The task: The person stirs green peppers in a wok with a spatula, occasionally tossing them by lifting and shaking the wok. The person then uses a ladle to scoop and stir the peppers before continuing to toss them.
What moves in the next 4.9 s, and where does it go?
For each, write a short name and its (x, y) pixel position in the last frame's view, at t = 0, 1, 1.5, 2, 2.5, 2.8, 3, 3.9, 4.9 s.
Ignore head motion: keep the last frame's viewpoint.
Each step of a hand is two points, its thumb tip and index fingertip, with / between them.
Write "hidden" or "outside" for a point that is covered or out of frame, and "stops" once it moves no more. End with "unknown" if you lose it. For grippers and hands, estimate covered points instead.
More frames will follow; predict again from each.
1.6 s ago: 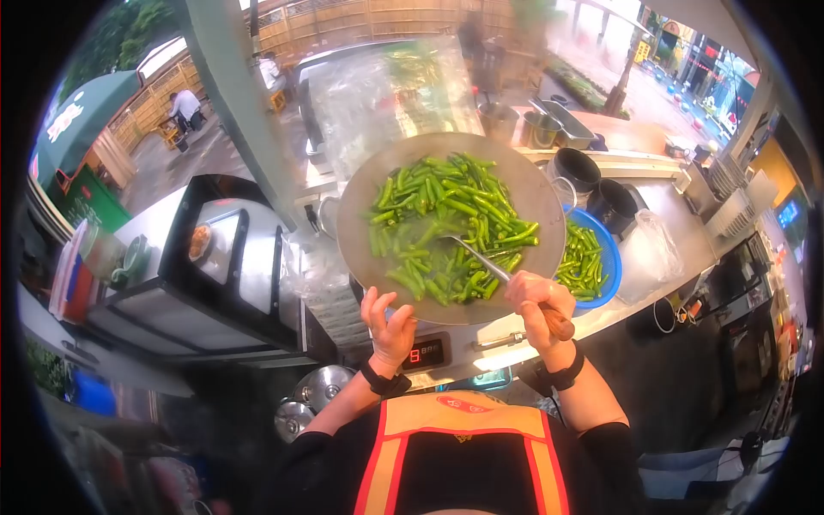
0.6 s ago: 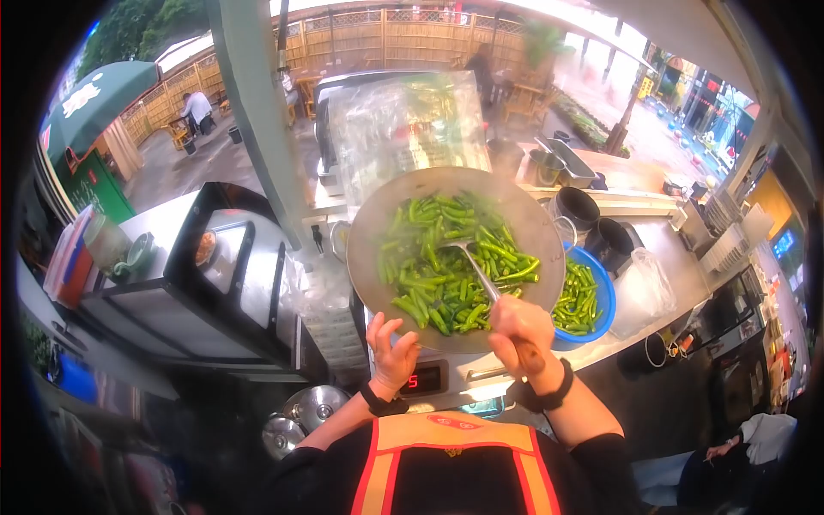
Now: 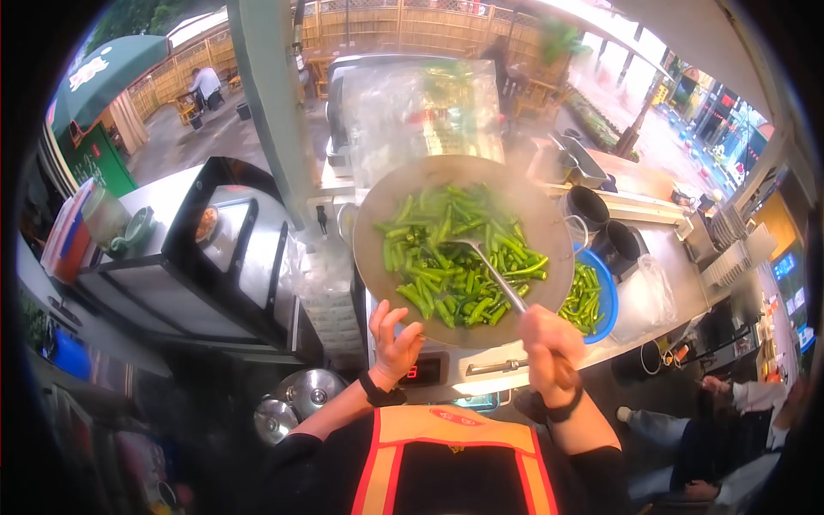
long metal ladle with wooden handle: (505, 286) (519, 281) (519, 273) (502, 267) (504, 279) (493, 293) (494, 303) (553, 221) (553, 185)
large metal wok of green peppers: (463, 251) (468, 251) (488, 254) (475, 252) (481, 253) (481, 251) (477, 251) (458, 249) (453, 249)
right hand: (529, 343)/(536, 348) (538, 310)/(543, 319) (479, 277)/(492, 285) (483, 292)/(494, 297) (476, 311)/(491, 315) (487, 352)/(489, 348) (500, 364)/(495, 354) (599, 228)/(605, 226) (603, 200)/(608, 196)

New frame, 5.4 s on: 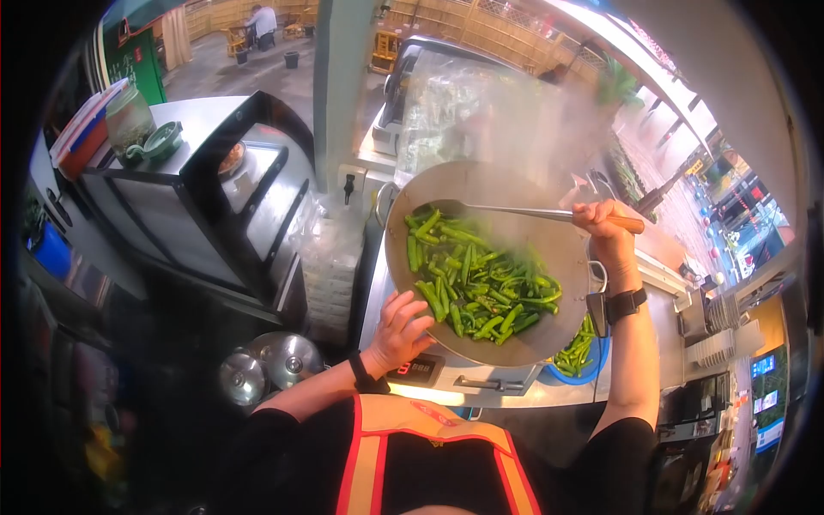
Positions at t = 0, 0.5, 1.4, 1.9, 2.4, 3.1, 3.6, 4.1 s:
long metal ladle with wooden handle: (530, 212) (598, 255) (581, 262) (613, 281) (555, 275) (534, 361) (551, 422) (505, 377)
right hand: (594, 228)/(601, 224) (660, 290)/(667, 288) (624, 300)/(633, 297) (660, 272)/(660, 275) (592, 295)/(596, 292) (546, 436)/(549, 445) outside (518, 442)/(519, 445)

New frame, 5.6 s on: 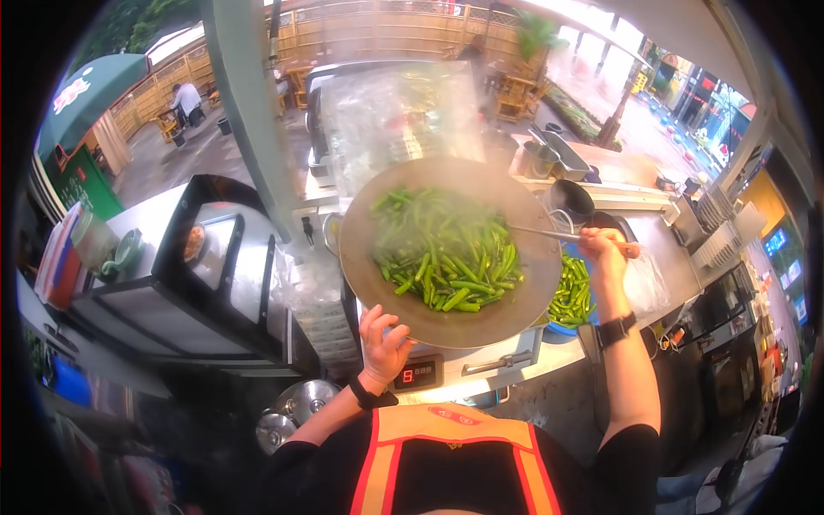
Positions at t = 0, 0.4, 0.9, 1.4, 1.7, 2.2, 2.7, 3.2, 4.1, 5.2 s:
long metal ladle with wooden handle: (551, 234) (521, 250) (526, 323) (572, 253) (528, 262) (499, 304) (516, 368) (482, 340) (502, 334) (490, 312)
right hand: (592, 239)/(596, 237) (549, 267)/(557, 265) (581, 385)/(585, 394) (615, 224)/(616, 227) (569, 256)/(572, 255) (519, 340)/(526, 343) (550, 467)/(559, 476) (504, 387)/(501, 390) (505, 408)/(507, 396) (491, 377)/(493, 366)

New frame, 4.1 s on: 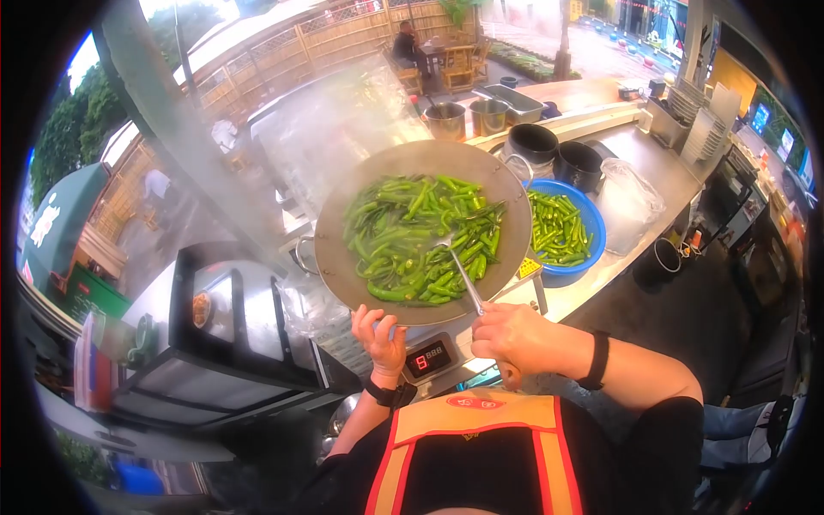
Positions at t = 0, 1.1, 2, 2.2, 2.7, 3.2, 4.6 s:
long metal ladle with wooden handle: (472, 294) (459, 277) (434, 255) (461, 269) (460, 282) (460, 286) (459, 306)
right hand: (501, 367)/(497, 354) (481, 339)/(479, 328) (447, 311)/(448, 300) (479, 332)/(482, 322) (471, 348)/(475, 339) (491, 356)/(491, 348) (507, 360)/(514, 365)

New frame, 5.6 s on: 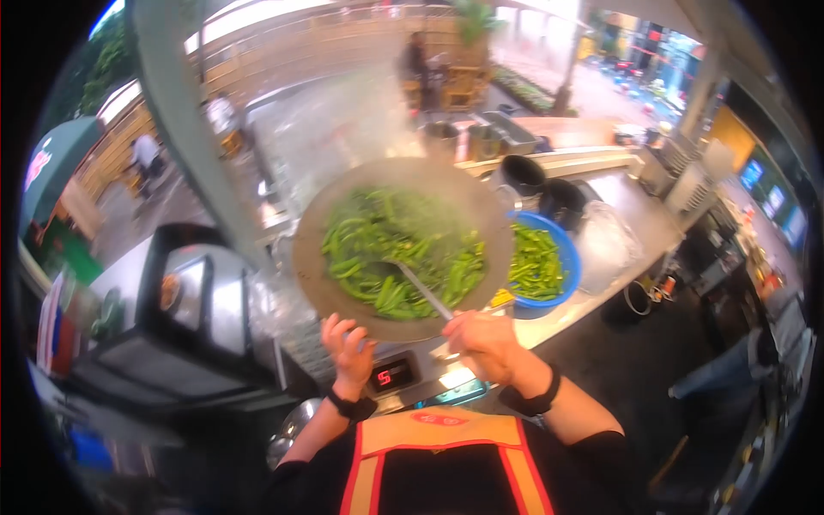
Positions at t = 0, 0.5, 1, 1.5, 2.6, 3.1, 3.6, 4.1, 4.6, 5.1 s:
long metal ladle with wooden handle: (435, 303) (456, 316) (464, 320) (477, 317) (460, 255) (458, 252) (423, 241) (445, 275) (440, 305) (442, 263)
left hand: (371, 341)/(363, 333) (374, 340)/(360, 328) (374, 340)/(355, 321) (373, 341)/(349, 318) (374, 340)/(355, 322) stops
right hand: (461, 353)/(463, 352) (473, 363)/(478, 366) (481, 367)/(482, 369) (494, 363)/(502, 361) (450, 290)/(449, 283) (465, 248)/(462, 244) (441, 237)/(439, 243) (436, 311)/(455, 312) (452, 369)/(471, 358) (429, 306)/(444, 305)

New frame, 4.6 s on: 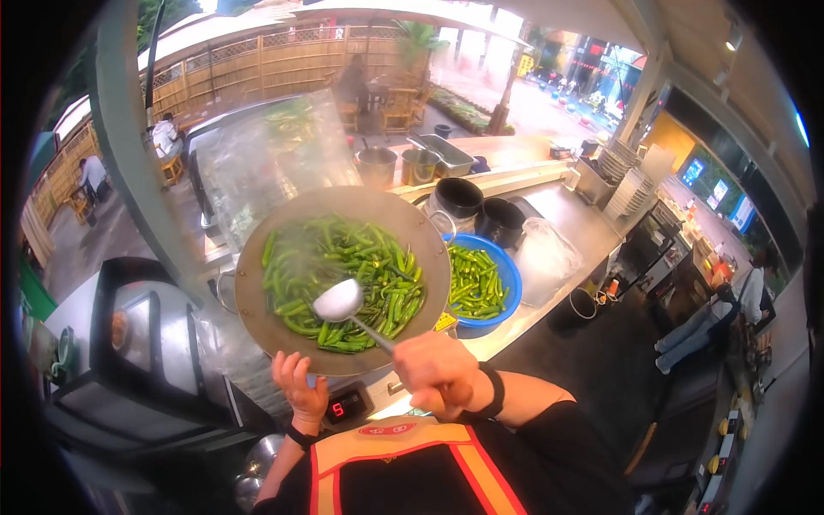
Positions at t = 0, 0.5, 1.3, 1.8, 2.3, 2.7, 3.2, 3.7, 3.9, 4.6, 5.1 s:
long metal ladle with wooden handle: (381, 341) (380, 298) (381, 298) (402, 297) (438, 237) (385, 237) (405, 279) (382, 209) (350, 221) (422, 253) (423, 233)
large metal wok of green peppers: (342, 281) (342, 281) (342, 280) (329, 287) (322, 288) stops
right hand: (400, 402)/(418, 390) (372, 340)/(386, 338) (361, 343)/(377, 344) (438, 323)/(439, 312) (477, 245)/(477, 238) (436, 245)/(436, 234) (479, 305)/(491, 305) (440, 198)/(441, 190) (412, 203)/(413, 194) (507, 263)/(523, 263) (467, 209)/(471, 206)

